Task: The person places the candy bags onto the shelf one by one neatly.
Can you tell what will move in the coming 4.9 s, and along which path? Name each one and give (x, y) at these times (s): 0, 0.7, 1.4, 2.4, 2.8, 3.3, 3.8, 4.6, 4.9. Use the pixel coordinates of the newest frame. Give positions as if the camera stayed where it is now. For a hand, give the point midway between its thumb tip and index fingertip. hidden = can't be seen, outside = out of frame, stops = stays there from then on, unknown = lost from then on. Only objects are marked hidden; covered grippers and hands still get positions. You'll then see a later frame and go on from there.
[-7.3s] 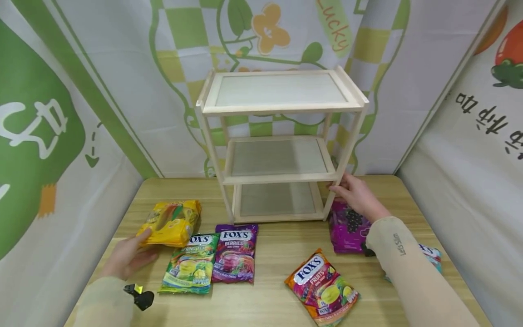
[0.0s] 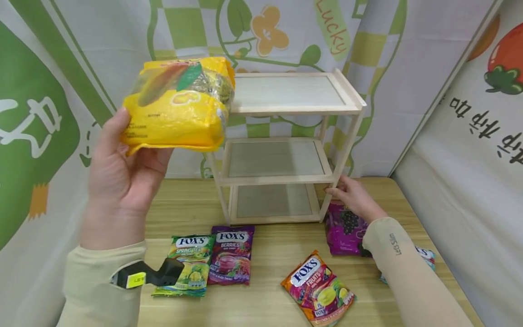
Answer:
yellow mango candy bag: (179, 104) (201, 102) (215, 97) (226, 94) stops
left hand: (130, 106) (158, 101) (171, 92) (188, 95) (190, 99) (180, 98) (198, 110) (234, 128) (236, 129)

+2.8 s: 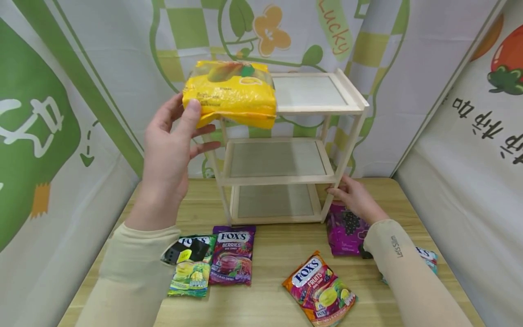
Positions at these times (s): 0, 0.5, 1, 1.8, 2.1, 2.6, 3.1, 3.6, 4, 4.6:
left hand: (192, 99) (183, 97) (200, 110) (236, 128) (239, 129) (240, 126) (243, 121) (245, 115) (245, 112) (247, 109)

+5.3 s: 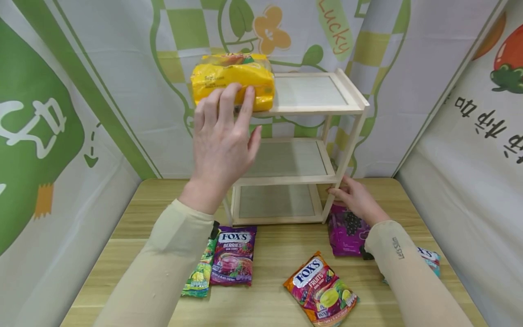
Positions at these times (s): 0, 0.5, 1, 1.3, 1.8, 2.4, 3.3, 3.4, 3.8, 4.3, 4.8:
left hand: (250, 108) (250, 109) (250, 111) (247, 112) (230, 117) (195, 125) (216, 156) (216, 157) (216, 164) (216, 168) (215, 170)

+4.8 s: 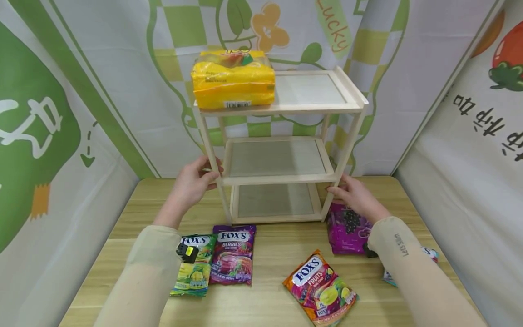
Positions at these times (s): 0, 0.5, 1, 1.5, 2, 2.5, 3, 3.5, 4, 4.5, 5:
right hand: (320, 180) (323, 180) (339, 185) (356, 191) (360, 205) (358, 212) (353, 216) (354, 225) stops

